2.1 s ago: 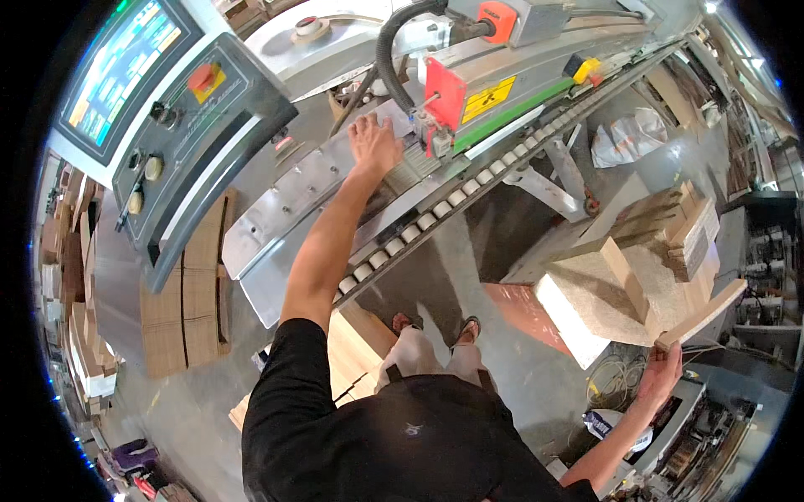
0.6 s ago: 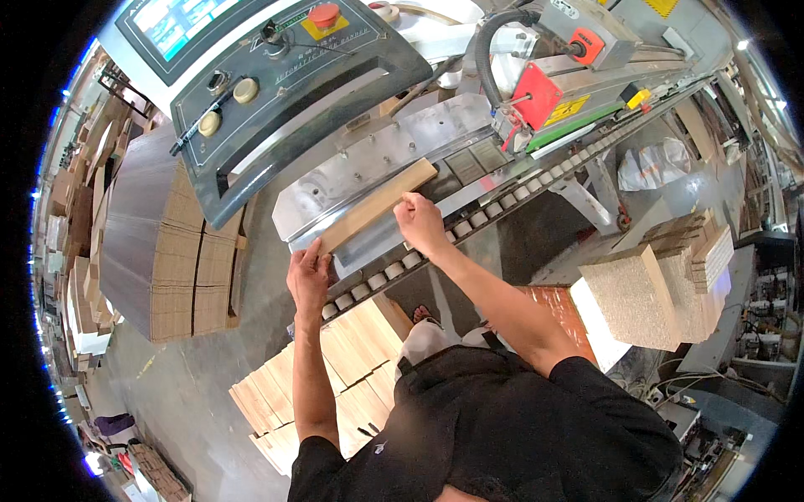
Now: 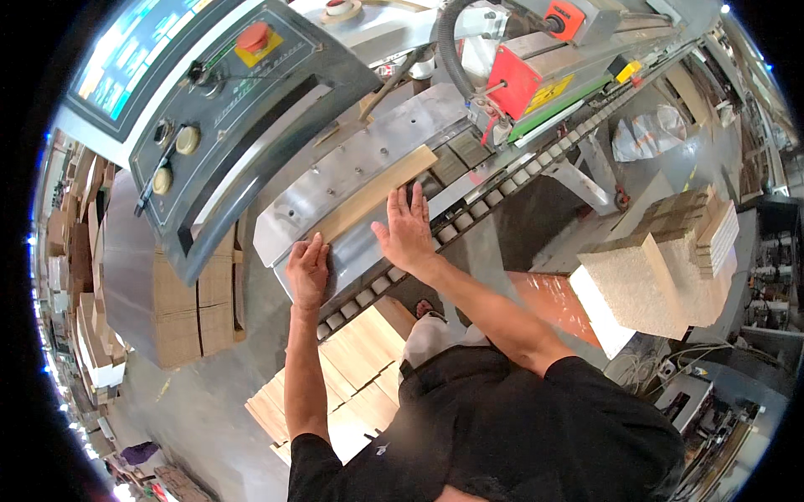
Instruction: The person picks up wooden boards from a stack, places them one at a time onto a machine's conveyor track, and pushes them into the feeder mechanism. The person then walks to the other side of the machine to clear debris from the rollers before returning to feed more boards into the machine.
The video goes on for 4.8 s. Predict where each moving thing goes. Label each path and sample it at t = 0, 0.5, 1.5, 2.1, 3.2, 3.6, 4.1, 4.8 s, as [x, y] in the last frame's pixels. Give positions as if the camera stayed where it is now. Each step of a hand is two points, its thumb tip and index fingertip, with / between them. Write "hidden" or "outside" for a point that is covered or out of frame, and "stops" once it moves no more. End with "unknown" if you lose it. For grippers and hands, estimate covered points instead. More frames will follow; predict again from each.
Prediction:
narrow wooden board: [372, 196] [416, 161] hidden hidden hidden hidden hidden hidden
narrow wooden board: hidden hidden [718, 253] [714, 315] [358, 211] [360, 206] [398, 175] [449, 142]
left hand: [324, 248]/[320, 235] [376, 206]/[373, 196] [481, 217]/[478, 211] [610, 324]/[632, 298] [313, 261]/[303, 249] [317, 258]/[313, 244] [354, 227]/[352, 215] [422, 166]/[415, 168]
right hand: [375, 227]/[396, 190] [416, 179]/[447, 154] [709, 279]/[696, 278] [667, 317]/[669, 299] [384, 209]/[390, 211] [376, 226]/[392, 197] [405, 192]/[429, 170] [429, 200]/[444, 173]

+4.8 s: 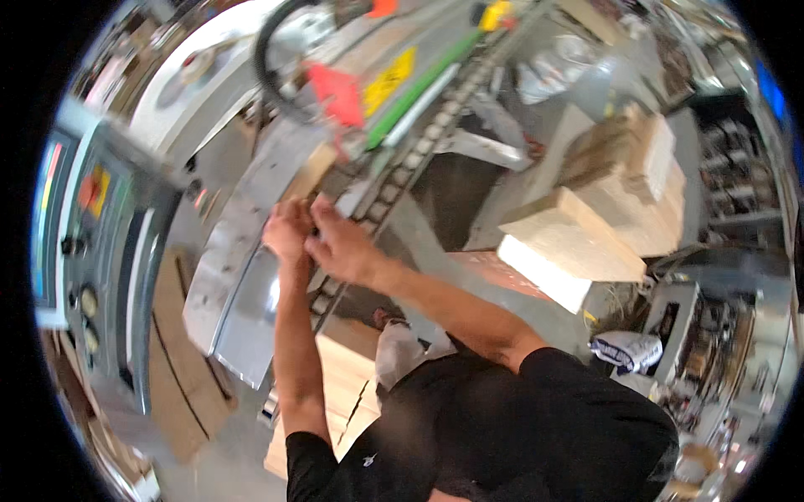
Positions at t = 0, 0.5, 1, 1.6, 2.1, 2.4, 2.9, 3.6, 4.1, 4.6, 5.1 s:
narrow wooden board: [308, 176] [326, 177] hidden hidden hidden hidden hidden hidden hidden hidden hidden
narrow wooden board: hidden [667, 171] [655, 168] [569, 284] [272, 296] [251, 289] [246, 288] [262, 251] [292, 198] [307, 168] hidden
left hand: [299, 207]/[293, 210] [334, 188]/[322, 198] [429, 260]/[428, 258] [471, 306]/[469, 292] [264, 346]/[243, 341] [243, 339]/[229, 334] [238, 346]/[227, 336] [249, 315]/[244, 307] [271, 260]/[268, 251] [302, 184]/[291, 194] [362, 244]/[352, 250]
right hand: [307, 246]/[314, 209] [642, 213]/[636, 211] [638, 193]/[631, 193] [510, 303]/[498, 276] [287, 276]/[291, 288] [260, 273]/[269, 283] [271, 280]/[275, 277] [286, 245]/[286, 244] [312, 185]/[313, 185] [354, 319]/[357, 321] [438, 364]/[425, 360]

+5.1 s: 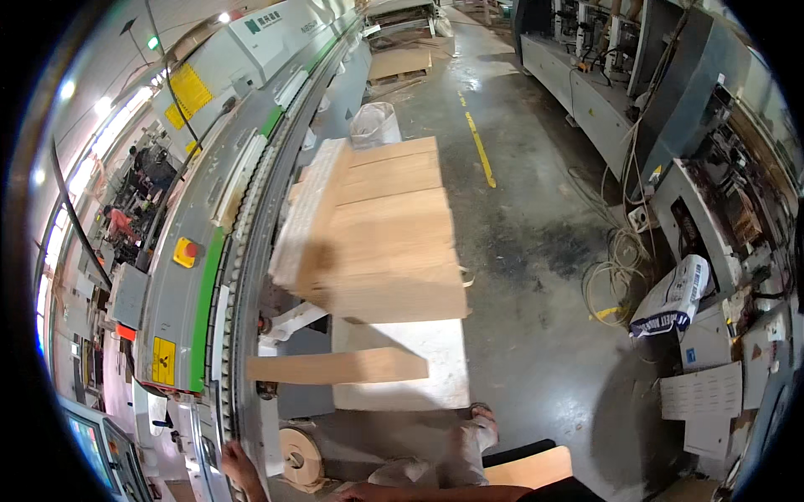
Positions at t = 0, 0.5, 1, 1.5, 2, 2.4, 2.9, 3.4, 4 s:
narrow wooden board: [323, 216] [323, 216] [336, 195] [330, 201] [343, 196] [325, 383] [240, 486] [221, 487] [213, 462]
bunch of narrow wooden boards: [305, 211] [305, 211] [305, 211] [315, 197] [309, 207] stops
left hand: [232, 439]/[233, 444] [268, 266]/[245, 243] [303, 264]/[281, 246] [322, 275]/[297, 245] [330, 261]/[318, 243] [276, 428]/[275, 417] outside outside [234, 498]/[226, 494]
right hand: outside outside/[391, 501] [409, 498]/[406, 495] [420, 490]/[410, 482] [432, 473]/[427, 463] [361, 440]/[351, 430] [235, 466]/[241, 470] [224, 473]/[227, 474] [219, 454]/[221, 455]

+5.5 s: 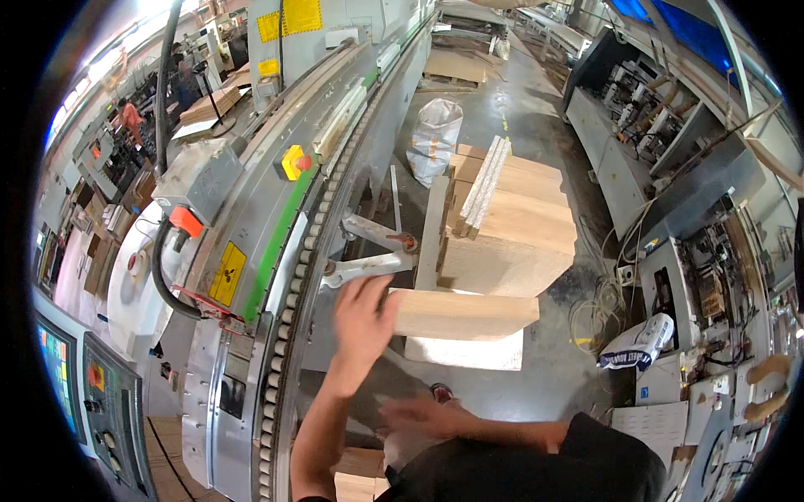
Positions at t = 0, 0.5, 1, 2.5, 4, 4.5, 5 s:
bunch of narrow wooden boards: [484, 186] [487, 183] [484, 185] [416, 181] hidden hidden hidden
left hand: [399, 293]/[387, 279] [489, 244]/[464, 208] [470, 235]/[450, 204] [414, 235]/[372, 221] [517, 151]/[517, 156] [515, 82]/[511, 84] [507, 76]/[503, 79]
right hand: [396, 425]/[382, 411] [449, 437]/[437, 429] [455, 443]/[443, 436] [589, 356]/[579, 359] [588, 121]/[585, 124] [563, 100]/[561, 103] [546, 83]/[544, 85]

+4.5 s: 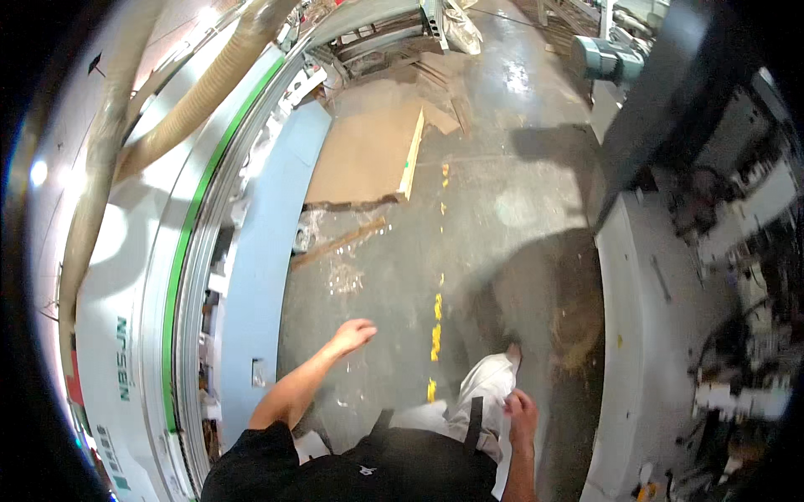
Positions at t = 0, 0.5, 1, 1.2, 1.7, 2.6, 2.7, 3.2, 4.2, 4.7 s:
narrow wooden board: hidden hidden hidden hidden hidden [348, 28] [344, 24] [332, 30] [357, 10] [357, 10]
narrow wooden board: hidden hidden hidden hidden hidden [339, 20] [336, 17] [352, 7] stops
left hand: [371, 335]/[369, 334] [398, 225]/[395, 232] [360, 127]/[359, 134] [340, 69]/[337, 76] [314, 45]/[309, 51] [335, 23]/[332, 24] [335, 19]/[330, 21] [330, 25]/[327, 26] [326, 23]/[323, 23] [293, 55]/[288, 57]
right hand: [510, 398]/[508, 392] [515, 199]/[514, 203] [424, 55]/[427, 54] [399, 25]/[401, 19] [377, 28]/[384, 19] [389, 24]/[399, 17] [388, 24]/[399, 17] [387, 21]/[399, 15] [386, 19]/[394, 14] [388, 24]/[401, 18]

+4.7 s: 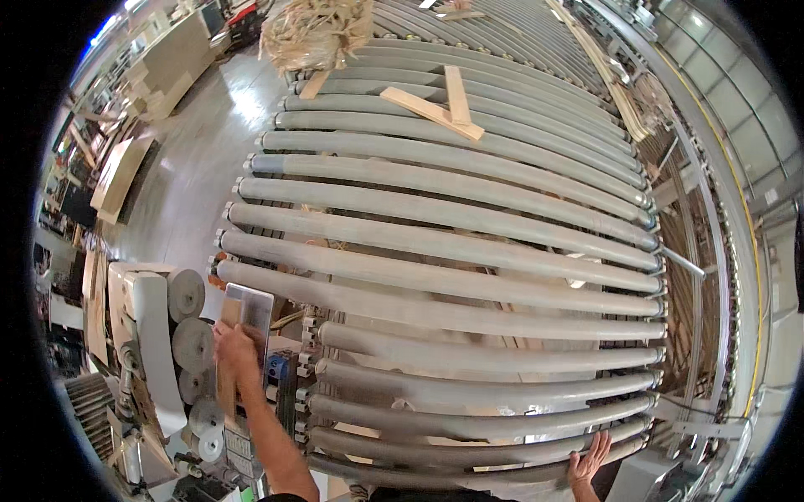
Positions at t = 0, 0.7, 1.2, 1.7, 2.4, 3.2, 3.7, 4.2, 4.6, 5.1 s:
narrow wooden board: [227, 358] [409, 129] [414, 112] [428, 133] stops
narrow wooden board: hidden hidden hidden hidden hidden hidden hidden hidden [426, 439] outside
left hand: [236, 328]/[218, 322] [416, 124]/[405, 111] [406, 126]/[394, 119] [461, 238]/[449, 225] [421, 497]/[417, 493] [391, 430]/[389, 426] [435, 472]/[432, 469] [442, 475]/[438, 471] [420, 475]/[417, 463] outside
right hand: [574, 453]/[600, 434] [574, 461]/[600, 441] [573, 460]/[599, 440] [571, 452]/[597, 433] [502, 491]/[494, 482] [504, 269]/[514, 256] [488, 195]/[497, 174] [484, 231]/[482, 221] [444, 435]/[429, 437] outside

